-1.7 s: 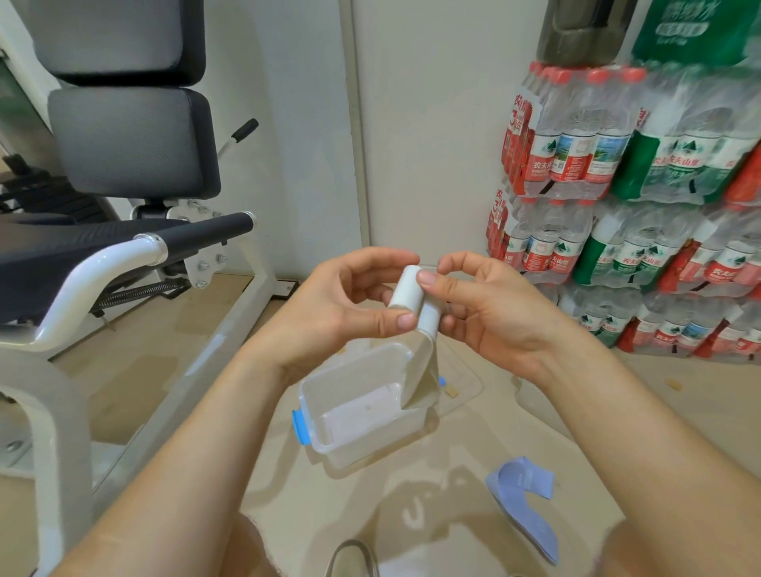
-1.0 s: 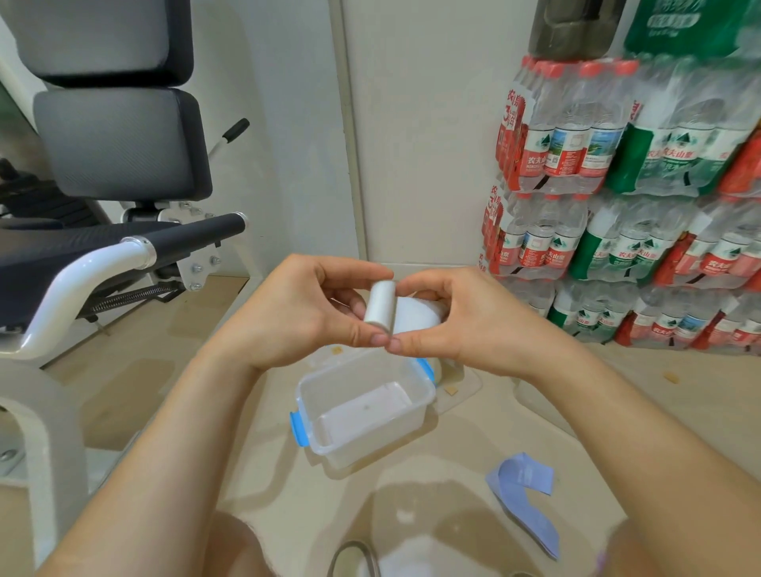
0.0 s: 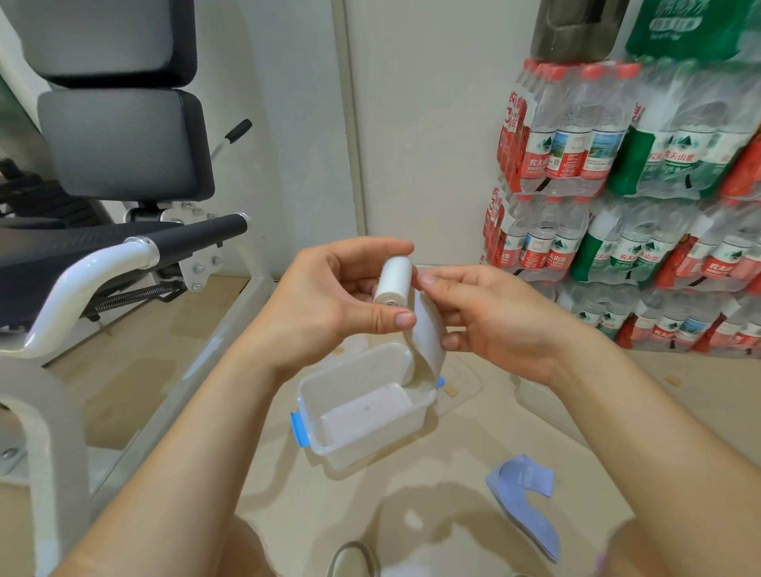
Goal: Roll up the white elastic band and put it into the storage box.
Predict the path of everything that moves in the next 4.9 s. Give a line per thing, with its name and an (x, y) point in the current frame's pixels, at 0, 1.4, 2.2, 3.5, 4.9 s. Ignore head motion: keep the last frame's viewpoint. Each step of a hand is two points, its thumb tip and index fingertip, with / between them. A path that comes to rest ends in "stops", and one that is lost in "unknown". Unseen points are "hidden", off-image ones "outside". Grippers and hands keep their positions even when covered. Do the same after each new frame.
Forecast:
white elastic band: (407, 303) (419, 322) (420, 332) (415, 322) (405, 318)
left hand: (412, 330)/(414, 252) (409, 349)/(438, 269) (413, 358)/(434, 286) (420, 354)/(433, 282) (425, 347)/(411, 301)
right hand: (413, 281)/(392, 292) (411, 293)/(398, 305) (401, 295)/(405, 293) (407, 288)/(433, 281) (401, 348)/(399, 311)

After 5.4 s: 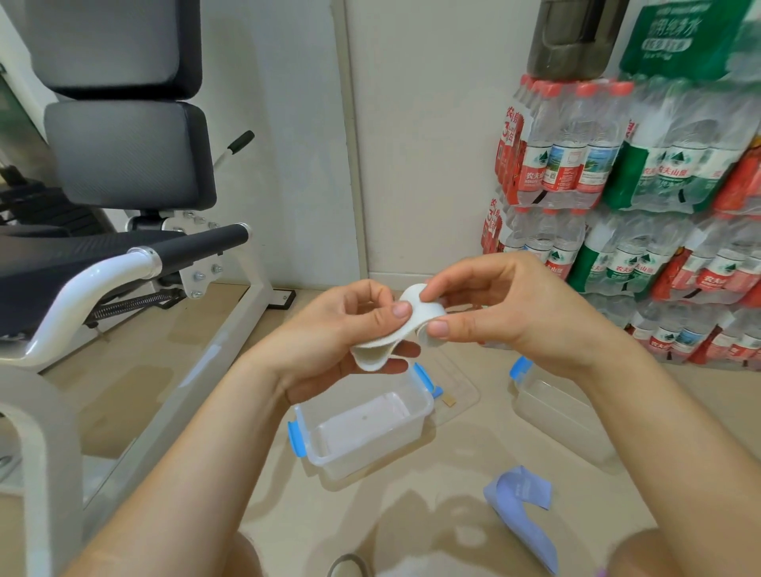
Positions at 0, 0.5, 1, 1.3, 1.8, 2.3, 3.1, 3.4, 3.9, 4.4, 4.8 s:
white elastic band: (404, 324) (401, 303) (402, 295) (409, 304) (387, 273) (402, 281) (405, 288) (425, 277) (446, 257) (649, 238) outside
left hand: (411, 314)/(399, 316) (406, 310)/(394, 292) (408, 282)/(421, 243) (410, 322)/(416, 269) (418, 294)/(403, 271) (430, 297)/(423, 269) (417, 318)/(413, 266) (418, 294)/(416, 262) (427, 272)/(428, 247) (639, 182)/(672, 191) outside
right hand: (428, 335)/(423, 304) (429, 317)/(432, 284) (434, 274)/(427, 261) (420, 272)/(399, 281) (399, 286)/(404, 266) (417, 273)/(425, 259) (424, 280)/(397, 280) (414, 287)/(425, 267) (447, 270)/(447, 228) (676, 251)/(632, 199) outside

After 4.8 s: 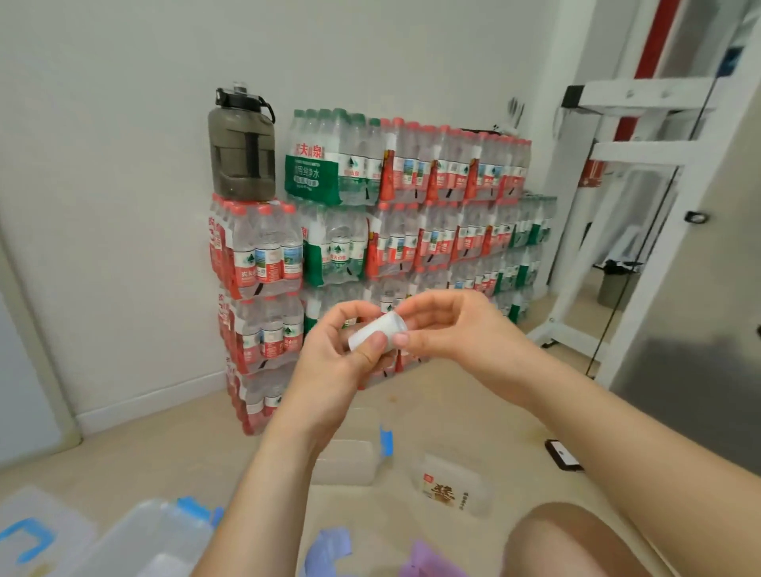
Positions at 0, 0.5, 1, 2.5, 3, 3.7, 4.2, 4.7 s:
white elastic band: (377, 332) (463, 370) (554, 400) (435, 461) (430, 461) stops
left hand: (384, 335)/(384, 315) (466, 377)/(482, 332) (561, 416)/(553, 387) (426, 464)/(435, 465) (426, 463)/(436, 464) (421, 466)/(435, 464) (422, 462)/(437, 458) (407, 408)/(411, 407)
right hand: (390, 343)/(391, 318) (467, 381)/(476, 344) (560, 427)/(543, 395) (433, 465)/(430, 454) (430, 460)/(430, 453) (425, 461)/(423, 454) (431, 443)/(430, 447) (436, 408)/(435, 407)

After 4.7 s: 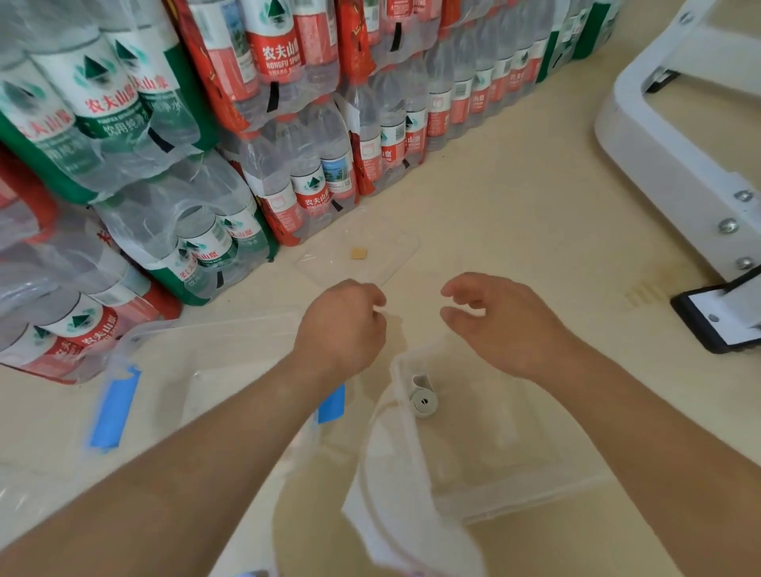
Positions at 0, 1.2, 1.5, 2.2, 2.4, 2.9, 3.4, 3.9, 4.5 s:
clear lid with yellow sticker: (358, 253) (571, 243) (536, 373) (498, 407) (499, 405) (497, 408) (504, 417) (502, 413) (496, 417)
left hand: (367, 304)/(380, 294) (450, 1)/(455, 20) (430, 399)/(425, 358) (417, 415)/(402, 403) (423, 412)/(405, 405) (413, 416)/(406, 418) (440, 493)/(413, 478) (408, 369)/(398, 354) (404, 345)/(404, 355)
right hand: (441, 306)/(438, 295) outside/(725, 162) (665, 356)/(645, 335) (595, 380)/(583, 360) (591, 374)/(584, 360) (579, 382)/(587, 416) (609, 482)/(615, 457) (565, 394)/(555, 342) (552, 338)/(557, 350)

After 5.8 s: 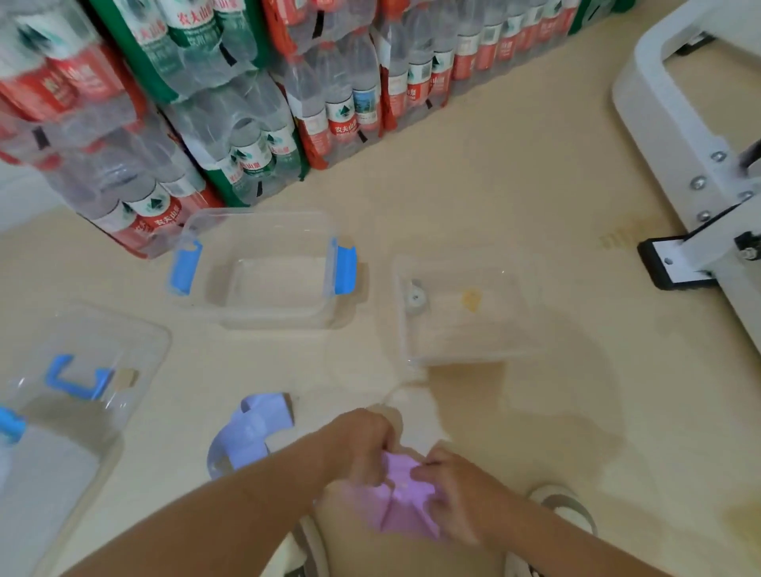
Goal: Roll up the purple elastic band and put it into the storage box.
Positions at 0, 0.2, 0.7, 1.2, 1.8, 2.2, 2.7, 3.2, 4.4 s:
purple elastic band: (402, 493) (365, 429) hidden hidden hidden hidden hidden hidden hidden
left hand: (380, 462)/(387, 449) (317, 420)/(318, 425) unknown
right hand: (426, 496)/(418, 489) (394, 465)/(378, 460) unknown

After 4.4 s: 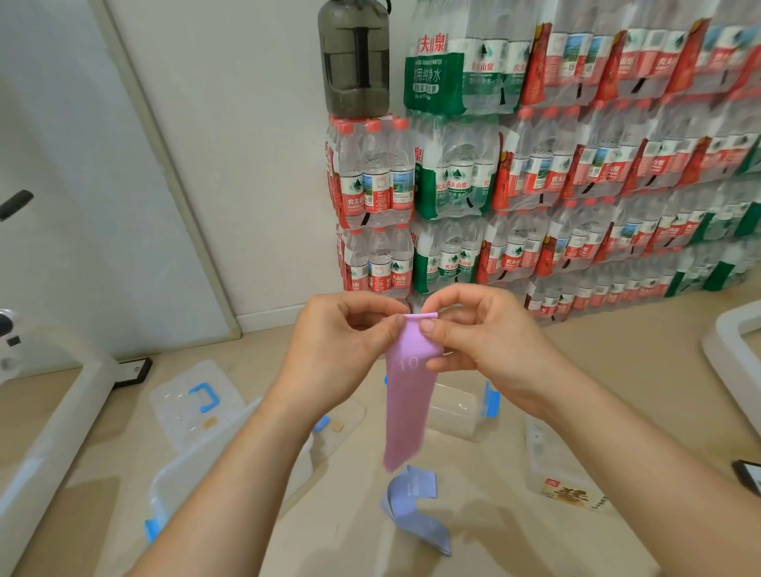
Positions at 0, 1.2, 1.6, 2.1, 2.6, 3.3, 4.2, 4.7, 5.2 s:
purple elastic band: (409, 390) (428, 413) (412, 390) (417, 405) (422, 403) (422, 385) (426, 397) (419, 411) (418, 398)
left hand: (400, 317)/(409, 312) (414, 321)/(419, 307) (397, 314)/(411, 310) (400, 315)/(411, 310) (395, 323)/(412, 315) (410, 329)/(416, 318) (414, 332)/(426, 329) (416, 325)/(418, 319) (411, 322)/(411, 311)
right hand: (418, 327)/(419, 321) (431, 318)/(416, 312) (423, 320)/(412, 312) (426, 314)/(420, 308) (431, 317)/(427, 308) (426, 324)/(422, 313) (427, 329)/(420, 327) (424, 326)/(426, 313) (429, 316)/(417, 310)

